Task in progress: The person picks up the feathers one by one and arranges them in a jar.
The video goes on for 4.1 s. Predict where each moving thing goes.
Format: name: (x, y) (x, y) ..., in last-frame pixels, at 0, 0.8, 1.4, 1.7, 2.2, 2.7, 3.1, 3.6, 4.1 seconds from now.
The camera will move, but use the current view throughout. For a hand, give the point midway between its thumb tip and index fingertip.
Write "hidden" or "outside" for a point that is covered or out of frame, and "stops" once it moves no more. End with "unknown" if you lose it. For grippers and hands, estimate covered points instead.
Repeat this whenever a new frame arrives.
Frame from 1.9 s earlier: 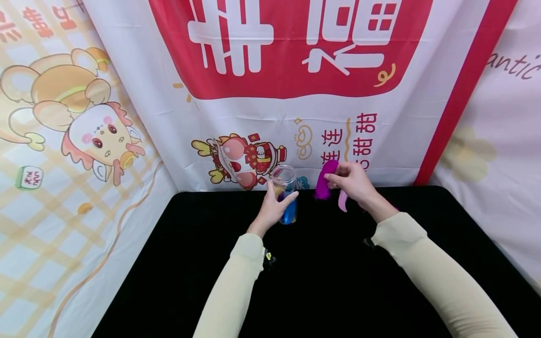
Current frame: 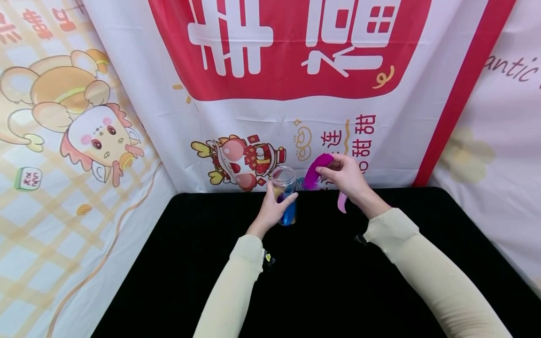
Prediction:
magenta feather: (314, 169) (310, 163) (305, 160) (303, 157) (298, 154) (295, 155) (293, 158) (291, 161) (290, 164)
right hand: (312, 167) (306, 161) (302, 157) (300, 156) (295, 153) (292, 153) (290, 157) (287, 161) (286, 163)

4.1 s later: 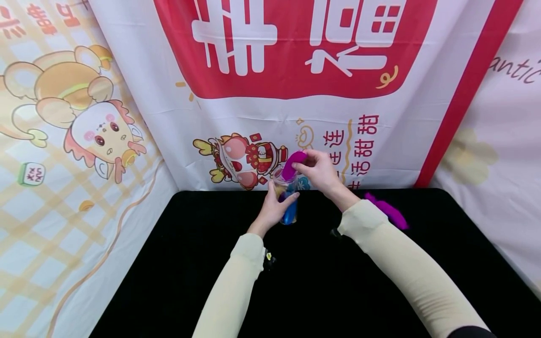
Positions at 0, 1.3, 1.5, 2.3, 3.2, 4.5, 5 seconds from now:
magenta feather: (292, 163) (291, 166) (291, 166) (287, 214) stops
right hand: (289, 162) (288, 165) (287, 165) (287, 167) (303, 173) (330, 184) (335, 186)

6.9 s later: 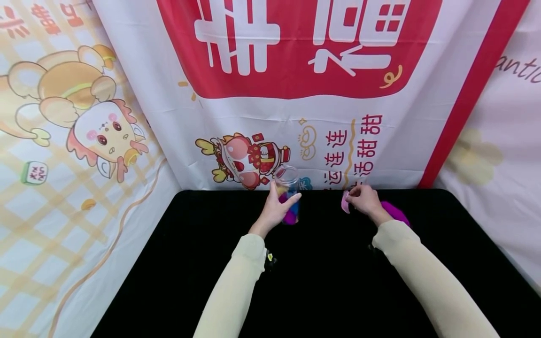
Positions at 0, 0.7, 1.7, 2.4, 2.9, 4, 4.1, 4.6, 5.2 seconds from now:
light pink feather: (345, 202) (346, 202) (345, 201) (342, 200) (341, 199) (343, 198) (344, 197) (346, 193) (342, 189)
right hand: (343, 197) (343, 204) (345, 209) (340, 206) (339, 208) (342, 204) (342, 203) (343, 199) (338, 195)

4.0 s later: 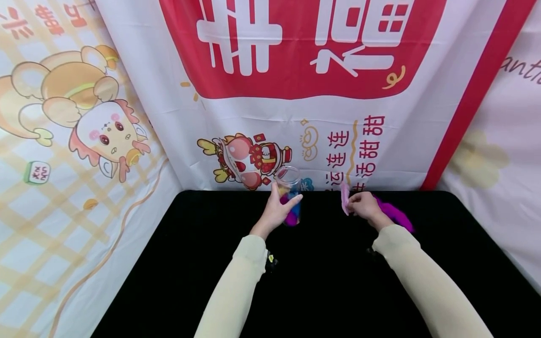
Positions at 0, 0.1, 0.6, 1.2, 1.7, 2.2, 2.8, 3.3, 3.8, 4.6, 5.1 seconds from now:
light pink feather: (345, 199) (346, 198) (348, 194) (344, 190) (344, 188) (342, 186) (341, 184) (338, 182) (334, 178) (326, 175) (322, 171)
right hand: (343, 205) (344, 204) (345, 200) (340, 196) (340, 194) (337, 192) (336, 190) (334, 187) (330, 184) (322, 181) (317, 179)

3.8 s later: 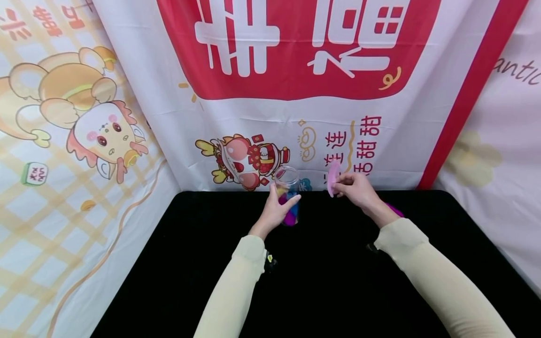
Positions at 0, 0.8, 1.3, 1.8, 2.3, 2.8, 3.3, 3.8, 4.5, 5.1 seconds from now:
light pink feather: (332, 177) (324, 175) (320, 171) (316, 168) (313, 166) (309, 163) (302, 158) (296, 156) (294, 161) (292, 168)
right hand: (328, 184) (320, 181) (315, 179) (310, 176) (307, 174) (303, 170) (295, 166) (290, 164) (288, 169) (288, 170)

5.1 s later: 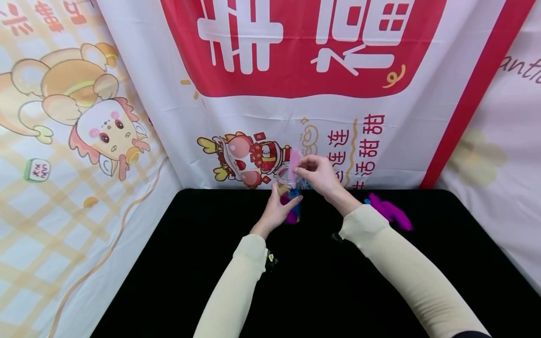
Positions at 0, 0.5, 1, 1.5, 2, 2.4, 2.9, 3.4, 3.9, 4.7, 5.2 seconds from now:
light pink feather: (294, 166) (293, 182) (295, 184) (294, 212) stops
right hand: (291, 168) (292, 169) (293, 170) (295, 171) (304, 174) (316, 179) (332, 187) (349, 191) (358, 194) (376, 199) (386, 206)

